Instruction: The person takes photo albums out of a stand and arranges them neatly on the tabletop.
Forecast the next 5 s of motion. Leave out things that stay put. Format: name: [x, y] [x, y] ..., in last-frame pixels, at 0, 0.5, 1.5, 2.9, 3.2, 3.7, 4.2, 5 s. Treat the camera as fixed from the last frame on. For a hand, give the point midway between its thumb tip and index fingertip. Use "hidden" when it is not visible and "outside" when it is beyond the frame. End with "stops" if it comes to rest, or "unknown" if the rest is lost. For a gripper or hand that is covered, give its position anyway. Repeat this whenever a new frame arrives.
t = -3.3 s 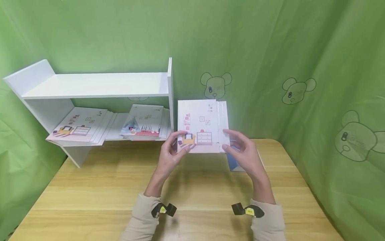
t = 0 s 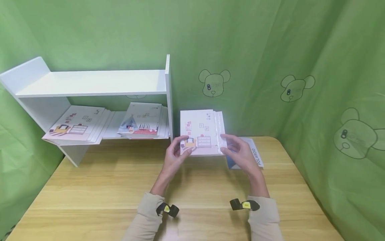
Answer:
stack of albums with yellow sofa cover: [203, 133] [203, 135] [204, 139] [204, 143] [203, 144] [203, 146] [203, 147] [205, 149]
left hand: [199, 143] [200, 145] [201, 147] [201, 150] [201, 151] stops
right hand: [231, 141] [231, 143] [231, 146] [230, 149] [230, 149] [230, 150] stops

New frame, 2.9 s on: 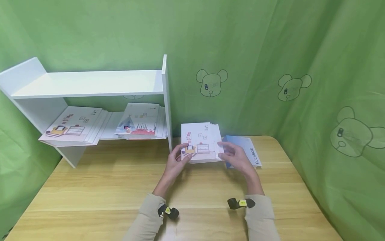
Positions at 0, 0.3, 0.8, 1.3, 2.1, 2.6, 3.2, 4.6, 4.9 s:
stack of albums with yellow sofa cover: [202, 143] [201, 144] [201, 145] [201, 147] [202, 149] stops
right hand: [228, 148] [228, 149] [228, 150] [227, 151] [227, 153] [227, 154] [227, 156] stops

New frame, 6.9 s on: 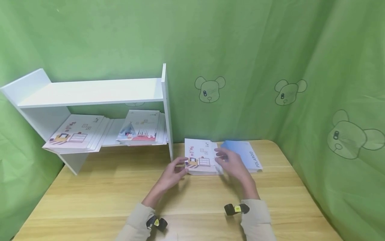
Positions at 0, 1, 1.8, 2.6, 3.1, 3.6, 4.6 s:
left hand: [197, 164] [183, 159] [171, 155] [160, 150] [155, 148] [150, 147] [138, 144]
right hand: [224, 153] [221, 149] [216, 145] [209, 145] [205, 145] [198, 145] [183, 146]

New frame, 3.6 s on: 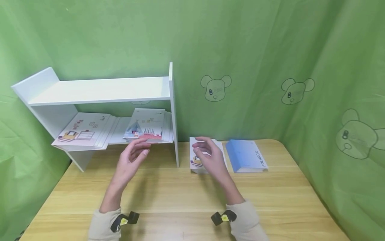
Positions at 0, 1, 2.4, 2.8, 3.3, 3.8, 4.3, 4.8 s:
left hand: [157, 145] [145, 143] [140, 135] [140, 133] [141, 133] [141, 134] [140, 138] [140, 140]
right hand: [205, 144] [189, 144] [179, 140] [178, 139] [172, 137] [173, 137] [173, 140] [174, 143]

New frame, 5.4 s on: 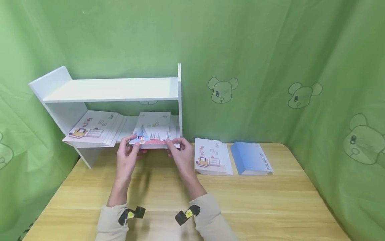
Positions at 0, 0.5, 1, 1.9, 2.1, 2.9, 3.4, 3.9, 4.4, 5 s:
stack of albums with blue tent cover: [155, 130] [156, 129] [156, 132] [155, 137] [155, 138] [155, 143] [156, 148] [156, 153] [155, 159] [156, 163]
left hand: [148, 138] [148, 142] [147, 143] [147, 148] [146, 149] [146, 153] [147, 157] [149, 162] [148, 166] [148, 172]
right hand: [179, 140] [179, 145] [179, 146] [180, 146] [180, 147] [180, 151] [181, 155] [182, 159] [181, 164] [181, 170]

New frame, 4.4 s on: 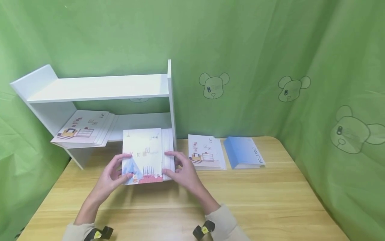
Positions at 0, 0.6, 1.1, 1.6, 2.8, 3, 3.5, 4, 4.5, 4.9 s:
stack of albums with blue tent cover: [148, 157] [148, 161] [148, 165] [150, 167] [160, 169] [163, 169] [169, 169] [174, 172] [175, 173] [178, 175]
left hand: [141, 165] [141, 170] [141, 174] [143, 176] [154, 177] [157, 177] [164, 177] [168, 180] [170, 181] [172, 182]
right hand: [174, 161] [174, 167] [174, 171] [176, 172] [186, 174] [188, 174] [195, 175] [199, 178] [200, 179] [202, 181]

